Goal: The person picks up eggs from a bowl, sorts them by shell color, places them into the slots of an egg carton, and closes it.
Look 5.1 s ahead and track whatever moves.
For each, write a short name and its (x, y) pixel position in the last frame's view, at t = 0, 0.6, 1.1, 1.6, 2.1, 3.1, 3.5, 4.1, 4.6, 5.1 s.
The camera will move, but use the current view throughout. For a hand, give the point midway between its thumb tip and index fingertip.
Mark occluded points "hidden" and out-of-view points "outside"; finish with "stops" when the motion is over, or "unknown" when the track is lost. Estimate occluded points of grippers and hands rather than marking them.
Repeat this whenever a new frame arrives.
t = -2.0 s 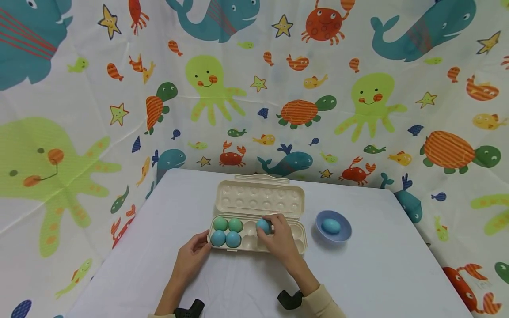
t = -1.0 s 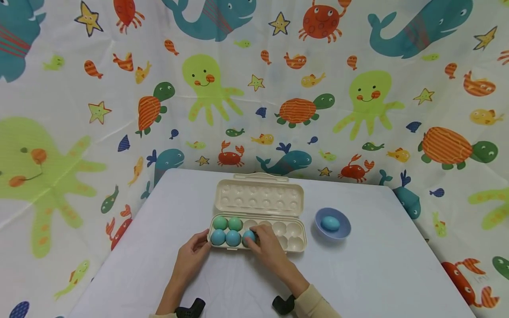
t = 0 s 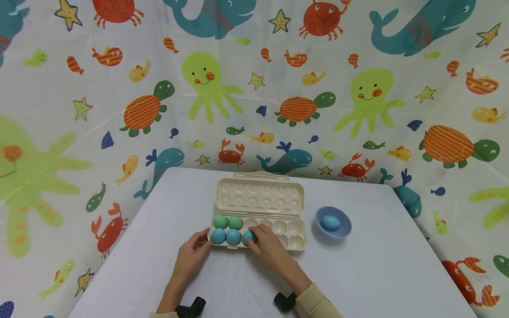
blue egg: (330, 223) (330, 223) (330, 223) (329, 222) (329, 222) (327, 220) (327, 212) (308, 204) (278, 207) (259, 215)
right hand: (243, 236) (264, 221) (297, 211) (324, 215) (324, 222) (322, 222) (324, 212) (302, 204) (271, 207) (253, 215)

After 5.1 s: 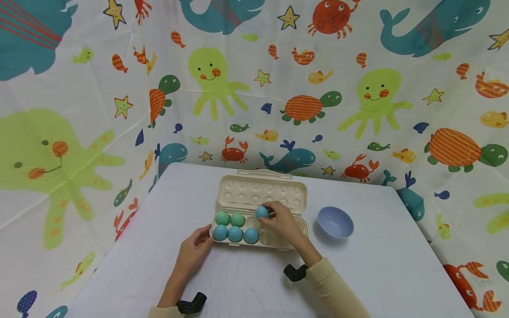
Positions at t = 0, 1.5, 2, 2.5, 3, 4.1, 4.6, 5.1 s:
blue egg: (262, 213) (252, 221) stops
left hand: (207, 233) (207, 234) (207, 233) (207, 233) (207, 233) (204, 221) (208, 179) (220, 175)
right hand: (256, 213) (248, 221) (255, 215) (266, 197) (290, 177) (295, 180) stops

